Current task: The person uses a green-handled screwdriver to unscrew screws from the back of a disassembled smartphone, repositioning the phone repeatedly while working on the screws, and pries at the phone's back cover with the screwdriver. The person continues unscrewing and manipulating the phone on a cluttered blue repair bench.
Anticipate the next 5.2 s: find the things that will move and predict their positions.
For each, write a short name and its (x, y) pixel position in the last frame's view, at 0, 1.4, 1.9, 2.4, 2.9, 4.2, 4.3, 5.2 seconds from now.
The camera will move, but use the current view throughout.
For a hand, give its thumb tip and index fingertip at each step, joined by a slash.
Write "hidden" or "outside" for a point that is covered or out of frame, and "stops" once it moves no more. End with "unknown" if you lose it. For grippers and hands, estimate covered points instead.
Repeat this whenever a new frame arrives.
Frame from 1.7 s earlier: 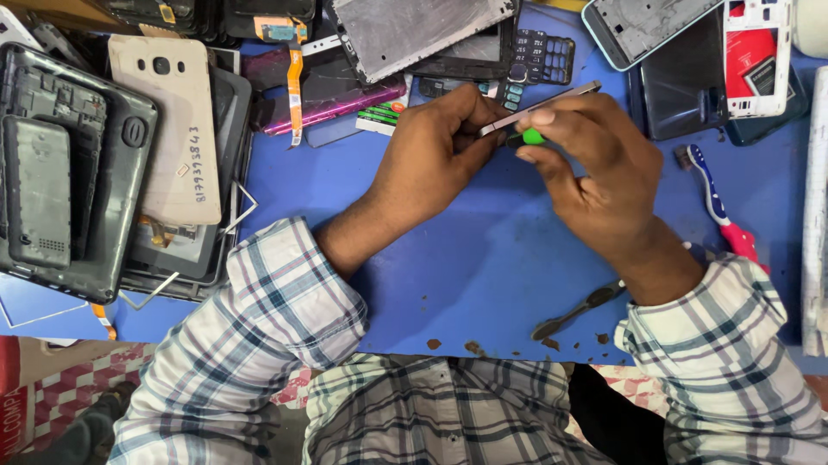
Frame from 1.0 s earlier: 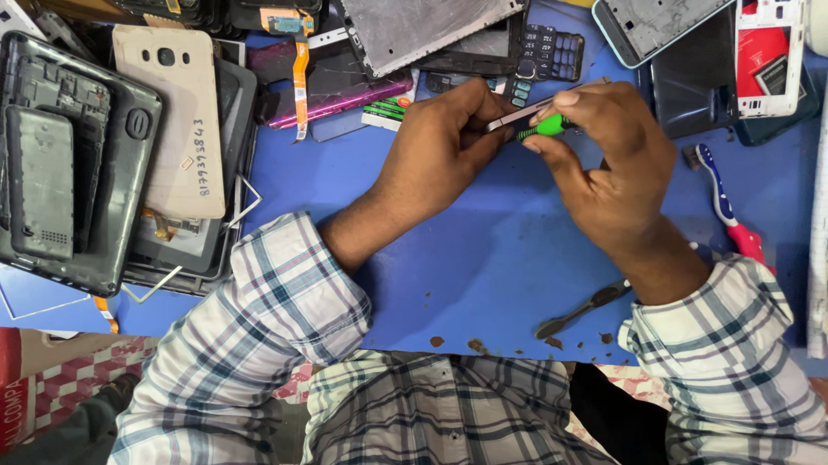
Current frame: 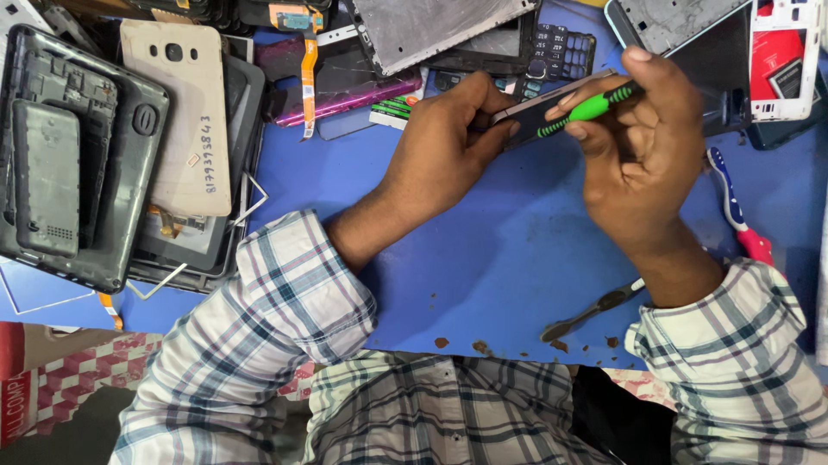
green-handled screwdriver: (591, 107) (569, 132) (564, 136) (607, 106) (634, 81) (572, 138) (566, 140) (555, 143)
right hand: (571, 117)/(633, 63) (553, 145)/(610, 105) (550, 148)/(600, 111) (593, 126)/(693, 67) (618, 108)/(723, 39) (562, 151)/(619, 106) (554, 153)/(610, 117) (537, 152)/(585, 122)

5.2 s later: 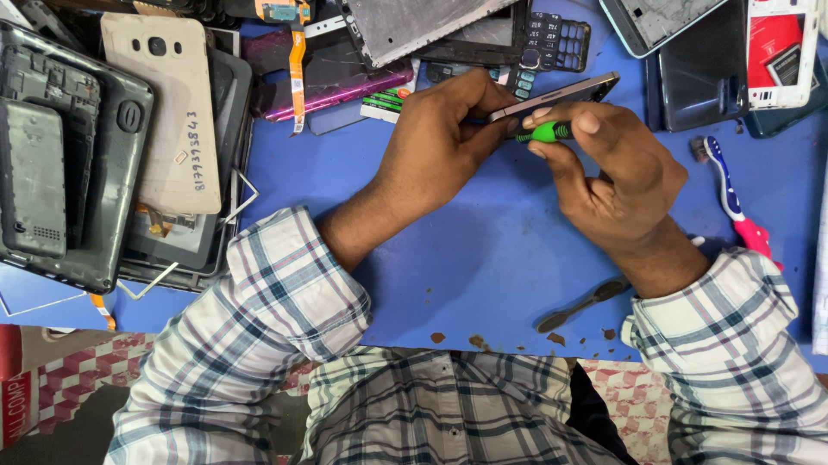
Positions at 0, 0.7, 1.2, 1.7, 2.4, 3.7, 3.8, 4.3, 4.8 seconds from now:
left hand: (510, 123)/(500, 113) (510, 124)/(501, 113) (509, 124)/(499, 112) (512, 122)/(501, 111) (515, 125)/(504, 113) (506, 133)/(509, 114) (506, 143)/(508, 119) (510, 147)/(517, 119) (500, 140)/(503, 115)
right hand: (529, 142)/(576, 109) (527, 139)/(570, 105) (521, 133)/(560, 103) (518, 134)/(557, 104) (527, 138)/(564, 110) (534, 133)/(566, 104) (528, 130)/(576, 98) (522, 142)/(552, 122) (525, 128)/(576, 87)

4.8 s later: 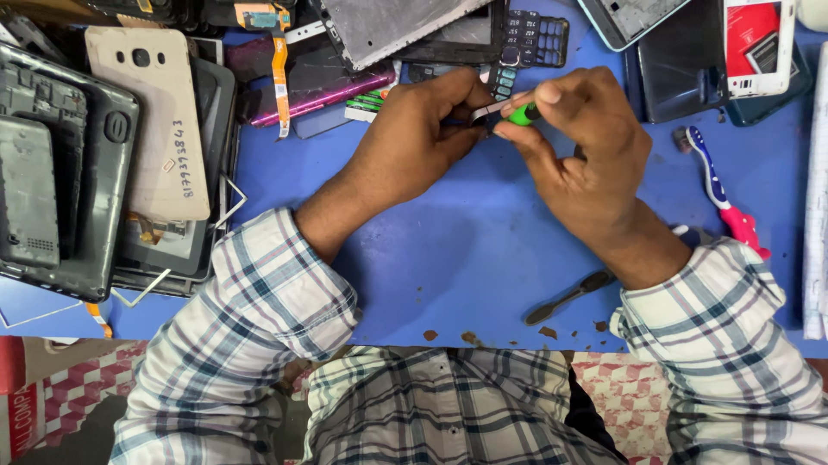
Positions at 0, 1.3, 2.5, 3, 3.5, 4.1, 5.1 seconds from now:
disassembled smartphone with metal frame: (533, 98) (539, 93) (527, 100) (526, 99) (533, 100) (540, 110) (531, 117)
green-handled screwdriver: (523, 115) (519, 123) (540, 118) (538, 116) (533, 123) (518, 145) (512, 154)
left hand: (478, 138)/(478, 113) (483, 132)/(475, 113) (484, 126)/(475, 109) (484, 122)/(481, 84) (487, 129)/(471, 112) (482, 144)/(488, 122) (477, 148)/(480, 126)
right hand: (497, 125)/(533, 83) (491, 131)/(533, 97) (532, 124)/(564, 82) (522, 132)/(576, 79) (512, 133)/(564, 91) (498, 148)/(535, 129) (492, 159)/(528, 139)

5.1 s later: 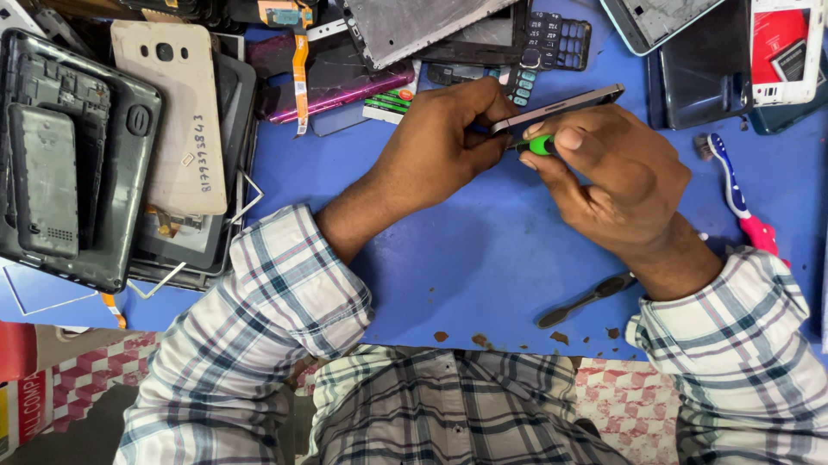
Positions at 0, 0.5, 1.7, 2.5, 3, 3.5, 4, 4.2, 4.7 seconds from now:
green-handled screwdriver: (541, 145) (543, 140) (545, 140) (534, 130) (542, 122) (534, 128) (526, 132) stops
left hand: (500, 142)/(503, 120) (503, 139)/(501, 120) (499, 146)/(503, 123) (495, 143)/(489, 121) stops
right hand: (517, 151)/(560, 127) (518, 145)/(559, 124) (508, 141)/(563, 114) (517, 141)/(532, 97) (510, 136)/(540, 88) (513, 142)/(538, 99) (518, 142)/(530, 104) (508, 139)/(528, 98) (513, 141)/(523, 112)

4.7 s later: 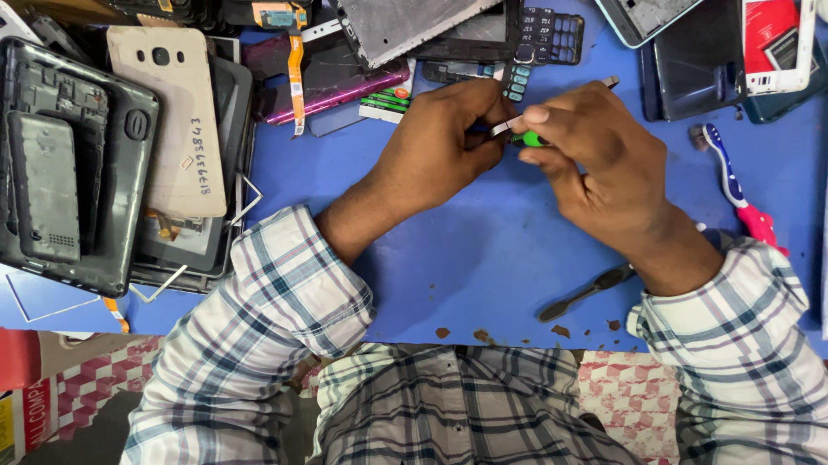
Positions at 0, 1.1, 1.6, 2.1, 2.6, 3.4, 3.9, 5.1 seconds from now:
green-handled screwdriver: (532, 138) (601, 94) (613, 97) (601, 116) (591, 116) (579, 118) (572, 123) (565, 135)
left hand: (495, 143)/(496, 123) (502, 112)/(497, 92) (498, 104)/(500, 90) (503, 101)/(509, 92) (504, 101)/(512, 85) (514, 126)/(507, 113) (506, 135)/(515, 113) (513, 133)/(510, 121)
right hand: (521, 143)/(533, 116) (573, 110)/(669, 37) (579, 112)/(690, 38) (573, 132)/(674, 56) (566, 130)/(655, 53) (554, 122)/(615, 67) (547, 125)/(595, 78) (540, 136)/(574, 102)

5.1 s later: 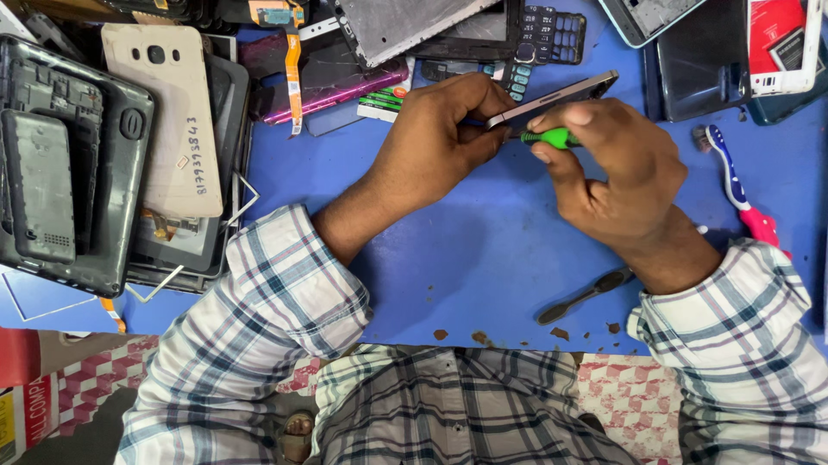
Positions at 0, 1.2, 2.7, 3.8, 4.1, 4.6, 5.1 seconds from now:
green-handled screwdriver: (555, 137) (546, 135) (549, 136) (535, 138) (530, 142) (539, 131) (533, 134)
right hand: (529, 137)/(562, 103) (527, 140)/(557, 102) (528, 143)/(557, 105) (509, 146)/(533, 108) (541, 140)/(529, 126) (559, 131)/(541, 104) (533, 144)/(536, 114)

